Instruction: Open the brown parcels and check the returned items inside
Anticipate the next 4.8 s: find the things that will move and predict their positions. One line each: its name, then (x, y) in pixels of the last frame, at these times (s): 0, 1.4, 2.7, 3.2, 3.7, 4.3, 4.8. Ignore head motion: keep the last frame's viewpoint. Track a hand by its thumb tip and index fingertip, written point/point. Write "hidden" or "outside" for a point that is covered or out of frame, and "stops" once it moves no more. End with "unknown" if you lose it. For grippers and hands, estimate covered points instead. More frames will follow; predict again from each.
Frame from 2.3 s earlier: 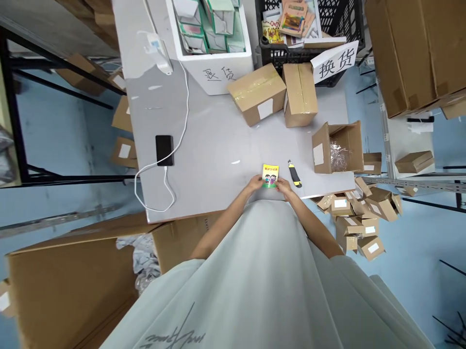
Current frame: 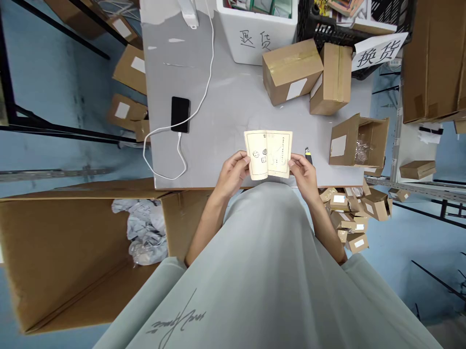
small yellow and green children's book: (268, 155) (266, 156) (269, 162) (264, 158) (273, 155) (319, 79) (360, 11)
left hand: (252, 156)/(251, 162) (256, 160)/(259, 161) (272, 164)/(271, 158) (272, 160)/(268, 159) (278, 167)/(276, 149) (335, 74)/(339, 53) (321, 103)/(319, 97)
right hand: (290, 160)/(283, 158) (288, 164)/(283, 159) (287, 170)/(288, 166) (272, 176)/(269, 172) (292, 164)/(290, 158) (360, 75)/(354, 80) (368, 99)/(362, 101)

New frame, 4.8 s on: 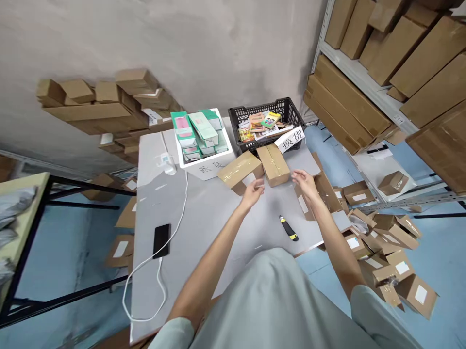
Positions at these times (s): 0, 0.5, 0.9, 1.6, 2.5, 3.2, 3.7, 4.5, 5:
opened cardboard box with plastic wrap: (319, 196) (319, 196) (318, 198) (313, 207) (336, 241) (422, 293) outside outside hidden
left hand: (265, 185)/(264, 180) (298, 184)/(297, 174) (304, 196)/(301, 187) (297, 209)/(290, 188) (315, 234)/(322, 223) (387, 268)/(395, 263) (451, 275)/outside (363, 259)/(360, 259) (277, 281)/(277, 281)
right hand: (291, 172)/(293, 171) (339, 215)/(346, 210) (326, 218)/(324, 212) (335, 204)/(333, 203) (348, 256)/(351, 250) (428, 311)/(418, 309) outside (382, 254)/(374, 250) (309, 260)/(305, 252)

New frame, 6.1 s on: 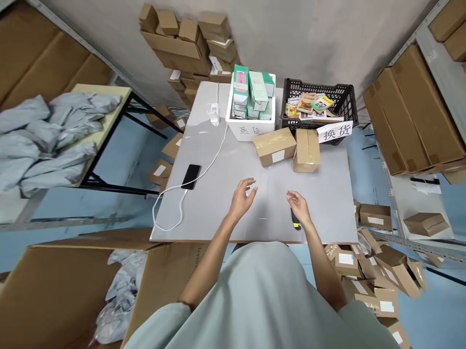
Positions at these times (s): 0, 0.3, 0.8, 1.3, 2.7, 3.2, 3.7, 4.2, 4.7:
taped brown parcel with white label: (275, 146) (275, 146) (274, 151) (269, 159) (259, 207) (255, 196) (256, 198) (259, 212) (261, 211)
left hand: (255, 188)/(256, 183) (266, 174)/(266, 165) (261, 170)/(266, 161) (249, 163)/(251, 155) (234, 209)/(233, 204) unknown
right hand: (285, 195)/(285, 193) (286, 175)/(288, 170) (285, 149)/(289, 142) (272, 171)/(279, 161) (272, 205)/(277, 199) (272, 193)/(273, 192) (269, 206)/(273, 203) (274, 217)/(277, 212) (276, 212)/(280, 211)

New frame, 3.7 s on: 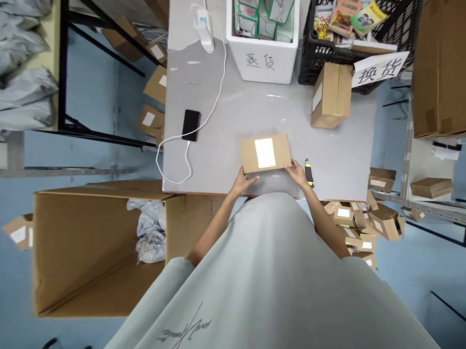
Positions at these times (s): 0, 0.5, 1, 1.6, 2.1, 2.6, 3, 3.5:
taped brown parcel with white label: (266, 153) (266, 168) stops
left hand: (260, 175)/(251, 163) (244, 172)/(243, 162) (247, 171)/(246, 163) (251, 183)/(252, 174) (245, 172)/(243, 165) stops
right hand: (283, 162)/(286, 159) (290, 173)/(292, 169) (291, 169)/(293, 168) (286, 185)/(286, 177) (287, 168)/(287, 170) stops

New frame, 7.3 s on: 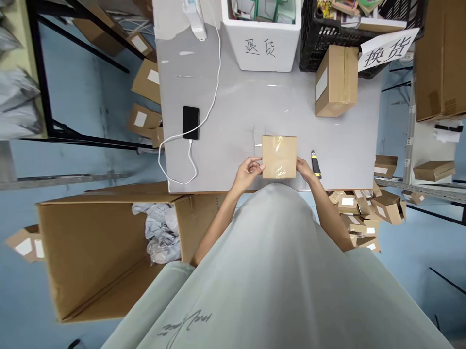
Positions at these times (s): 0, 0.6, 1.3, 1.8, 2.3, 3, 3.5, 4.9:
taped brown parcel with white label: (279, 157) (276, 154) (291, 150) (272, 164) (276, 165) (272, 165) (272, 165) (269, 153)
black and yellow utility knife: (315, 165) (315, 165) (315, 165) (315, 165) (324, 160) (361, 155) (357, 158) (375, 163)
left hand: (264, 165)/(259, 160) (264, 163)/(260, 154) (270, 163)/(265, 156) (253, 157)/(249, 150) (264, 159)/(254, 146) (282, 183)/(278, 151) (280, 184)/(277, 150) (281, 155)/(261, 135)
right hand: (290, 155)/(285, 154) (287, 159)/(286, 150) (317, 157)/(317, 152) (293, 164)/(290, 175) (310, 169)/(316, 160) (306, 166)/(298, 163) (304, 167)/(296, 164) (314, 175)/(310, 175)

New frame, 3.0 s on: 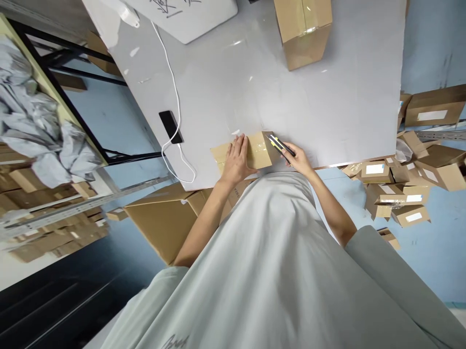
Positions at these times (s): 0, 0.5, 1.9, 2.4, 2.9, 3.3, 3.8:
taped brown parcel with white label: (244, 154) (245, 154) (239, 140) (234, 149) (233, 153) (236, 151) (237, 151)
black and yellow utility knife: (281, 146) (293, 146) (264, 176) (195, 147) (184, 128) (257, 169) (267, 164)
left hand: (262, 171)/(248, 135) (261, 172)/(247, 135) (252, 139)/(224, 120) (228, 163)/(230, 174) (251, 171)/(250, 164) (249, 171)/(238, 133) (251, 172)/(238, 133)
right hand: (279, 149)/(278, 143) (278, 151)/(276, 145) (290, 159)/(293, 156) (245, 137)/(248, 134) (235, 119)/(240, 116) (270, 154)/(273, 154) (269, 153)/(269, 151)

